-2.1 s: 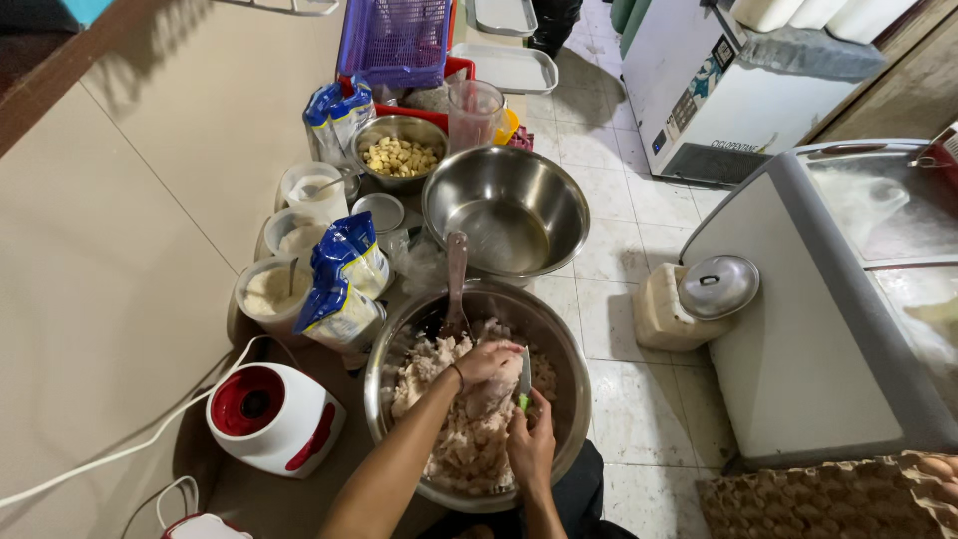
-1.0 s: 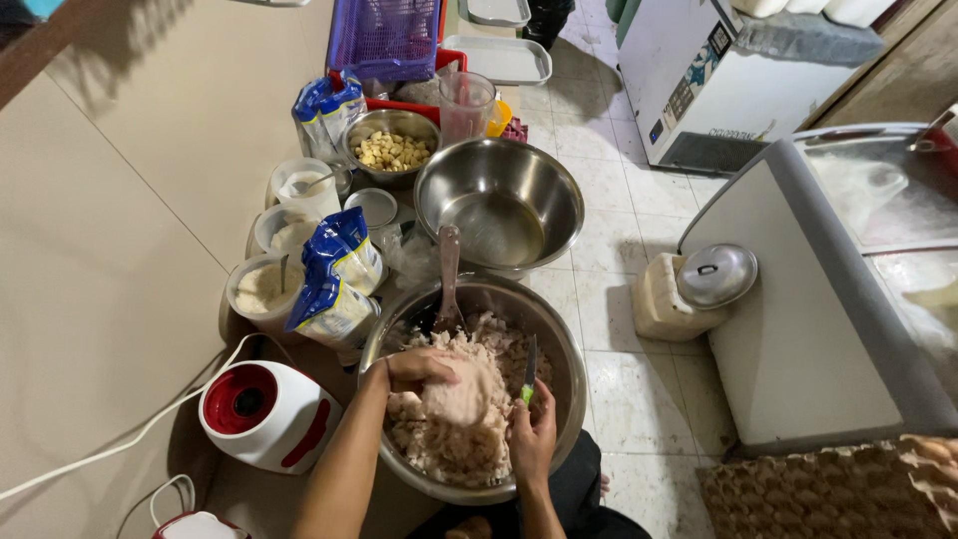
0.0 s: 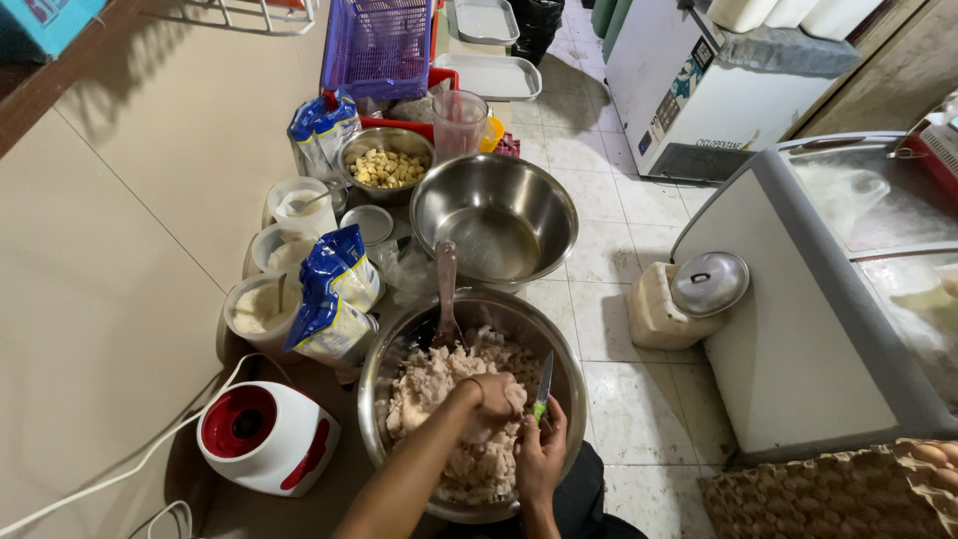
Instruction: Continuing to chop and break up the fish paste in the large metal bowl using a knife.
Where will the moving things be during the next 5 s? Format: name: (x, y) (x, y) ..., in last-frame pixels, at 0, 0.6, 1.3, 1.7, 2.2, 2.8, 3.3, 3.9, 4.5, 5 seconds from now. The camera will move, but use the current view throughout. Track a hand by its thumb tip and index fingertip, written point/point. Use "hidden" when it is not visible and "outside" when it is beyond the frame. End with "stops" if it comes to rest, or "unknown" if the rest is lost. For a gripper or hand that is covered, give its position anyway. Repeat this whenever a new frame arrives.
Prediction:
rounded lump of fish paste: (491, 409) (494, 416) (494, 416) (494, 416) (494, 416) (504, 412) (498, 382) (505, 375) stops
flat slab of fish paste: hidden hidden hidden hidden hidden hidden hidden hidden (436, 433) (465, 370)
left hand: (506, 415)/(510, 411) (457, 366)/(428, 354) (453, 369)/(455, 363) (435, 442)/(431, 456) (458, 413)/(458, 383) (493, 457)/(504, 400) (502, 383)/(497, 368) (466, 367)/(462, 372) (467, 428)/(441, 424) (469, 329)/(476, 334)

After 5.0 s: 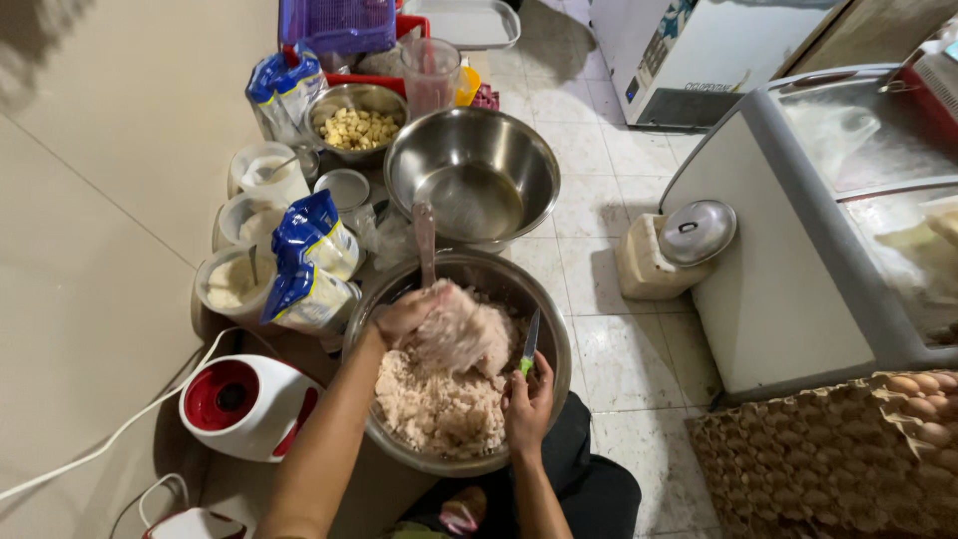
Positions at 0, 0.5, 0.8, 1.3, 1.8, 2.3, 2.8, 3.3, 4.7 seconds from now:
small knife with green handle: (530, 344) (515, 350) (509, 357) (503, 352) (500, 344) (479, 361) stops
flat slab of fish paste: (449, 329) (473, 351) (462, 367) (455, 358) (450, 351) (448, 338) (454, 332) (459, 338) (463, 342)
left hand: (449, 289)/(459, 293) (452, 323)/(473, 333) (456, 341)/(464, 338) (455, 319)/(467, 325) (444, 321)/(460, 322) (439, 313)/(448, 312) (445, 309)/(450, 309) (453, 323)/(452, 313) (459, 322)/(464, 313)
right hand: (519, 373)/(532, 353) (511, 374)/(518, 349) (508, 379)/(508, 355) (502, 374)/(509, 346) (501, 369)/(496, 353) (486, 381)/(476, 371) stops

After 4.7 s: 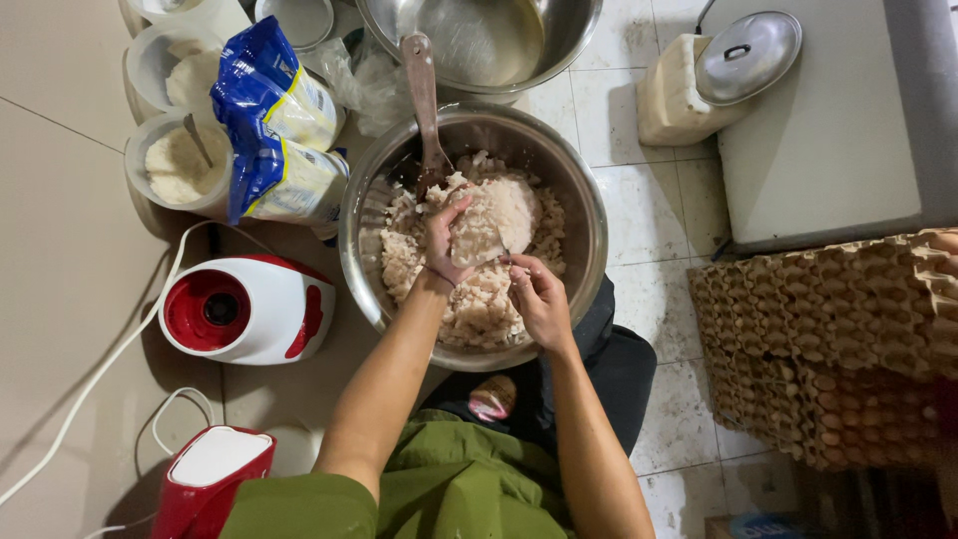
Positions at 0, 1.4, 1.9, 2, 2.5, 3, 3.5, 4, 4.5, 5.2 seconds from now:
small knife with green handle: (498, 260) (516, 273) (536, 243) (540, 240) (551, 236) (554, 239) (520, 259) (506, 254) (504, 251) (524, 236)
rounded lump of fish paste: (512, 213) (512, 213) (508, 220) (509, 220) (515, 226) (495, 194) stops
flat slab of fish paste: (479, 228) (470, 273) (409, 276) stops
small piece of fish paste: hidden hidden (476, 288) (476, 288) (476, 288) (472, 284) (470, 272) (479, 281) (480, 266) (470, 235)
left hand: (471, 202)/(476, 189) (473, 243)/(488, 214) (509, 221)/(494, 200) (526, 219)/(504, 185) (541, 238)/(512, 218) (483, 287)/(475, 276) (476, 248)/(475, 243) (515, 261)/(500, 270) (510, 232)/(494, 250) (475, 231)/(459, 220)
right hand: (516, 270)/(502, 262) (521, 266)/(507, 266) (535, 261)/(525, 251) (540, 259)/(528, 249) (550, 259)/(538, 250) (552, 255)/(553, 232) (507, 271)/(541, 227) (496, 288)/(532, 223) (503, 284)/(535, 227) (523, 258)/(527, 233)

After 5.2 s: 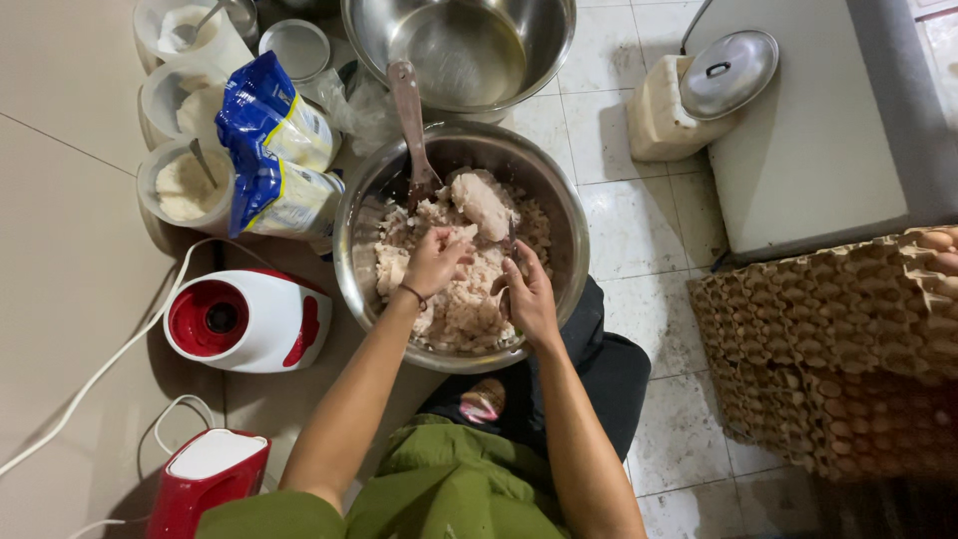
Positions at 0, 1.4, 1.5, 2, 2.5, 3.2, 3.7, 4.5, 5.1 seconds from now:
small knife with green handle: (510, 243) (487, 251) (486, 251) (486, 250) (478, 257) (497, 243) (479, 267) (473, 265) (471, 268)
small piece of fish paste: (458, 243) (476, 259) (476, 259) (479, 260) (479, 261) (468, 253) (479, 255) stops
left hand: (466, 241)/(452, 232) (482, 247)/(487, 249) (478, 245)/(483, 251) (481, 246)/(482, 260) (475, 256)/(472, 275) (482, 263)/(464, 235) (472, 249)/(480, 271) (474, 243)/(480, 260) (482, 242)/(486, 253)
right hand: (509, 263)/(514, 241) (493, 260)/(491, 242) (493, 261)/(490, 239) (492, 262)/(489, 244) (488, 270)/(486, 248) (499, 257)/(503, 251) (488, 273)/(495, 235) (485, 273)/(486, 242) (483, 276)/(483, 243)

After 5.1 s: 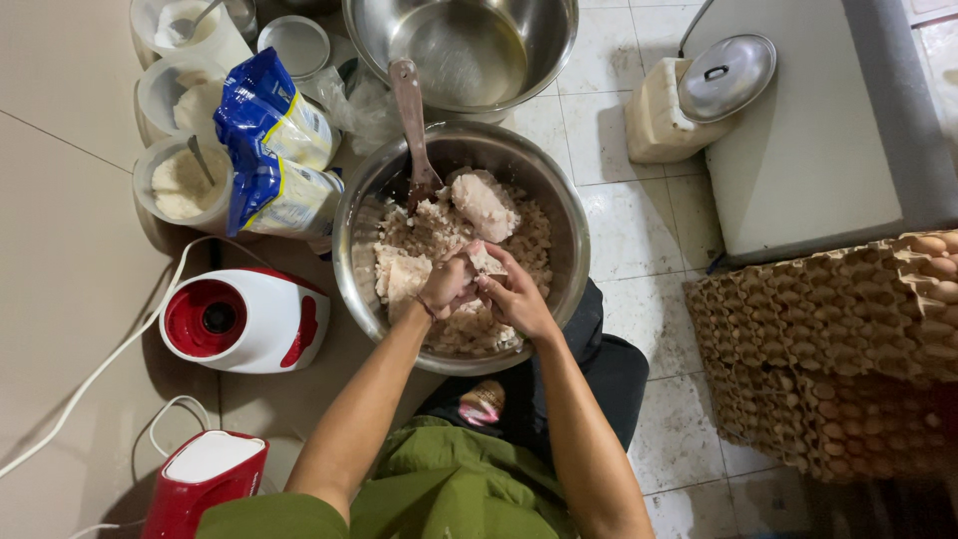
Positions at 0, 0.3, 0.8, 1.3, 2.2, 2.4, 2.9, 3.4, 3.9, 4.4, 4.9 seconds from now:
small knife with green handle: (472, 269) (483, 265) (495, 251) (480, 264) (482, 275) (484, 277) (485, 269) (482, 263) (502, 262) (486, 258) (480, 263)
left hand: (483, 243)/(487, 255) (480, 255)/(483, 259) (470, 249)/(476, 250) (475, 244)/(478, 272) (483, 249)/(476, 275) (475, 248)/(470, 270) (479, 249)/(487, 268) (479, 251)/(484, 282) (468, 236)/(474, 254) (482, 263)/(479, 247) (472, 253)/(478, 269)
right hand: (484, 278)/(484, 245) (494, 270)/(489, 252) (496, 261)/(500, 257) (488, 272)/(489, 240) (494, 269)/(492, 250) (485, 276)/(481, 246) (492, 273)/(485, 249) (487, 274)/(487, 257) (493, 265)/(507, 251) (491, 263)/(496, 232) (486, 272)/(492, 235)

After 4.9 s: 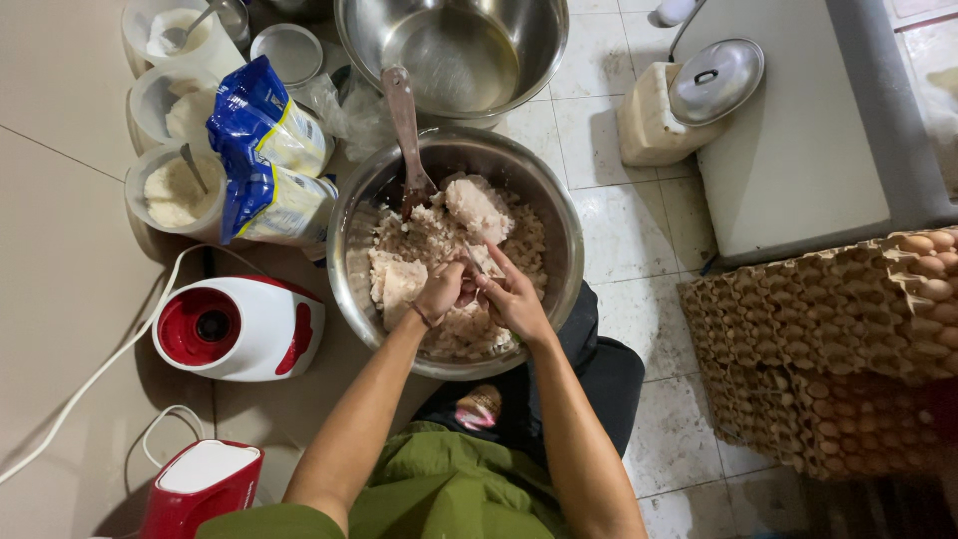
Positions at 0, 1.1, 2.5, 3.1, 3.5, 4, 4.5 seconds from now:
right hand: (480, 277)/(486, 240) (476, 280)/(473, 252) (477, 279)/(476, 255) stops

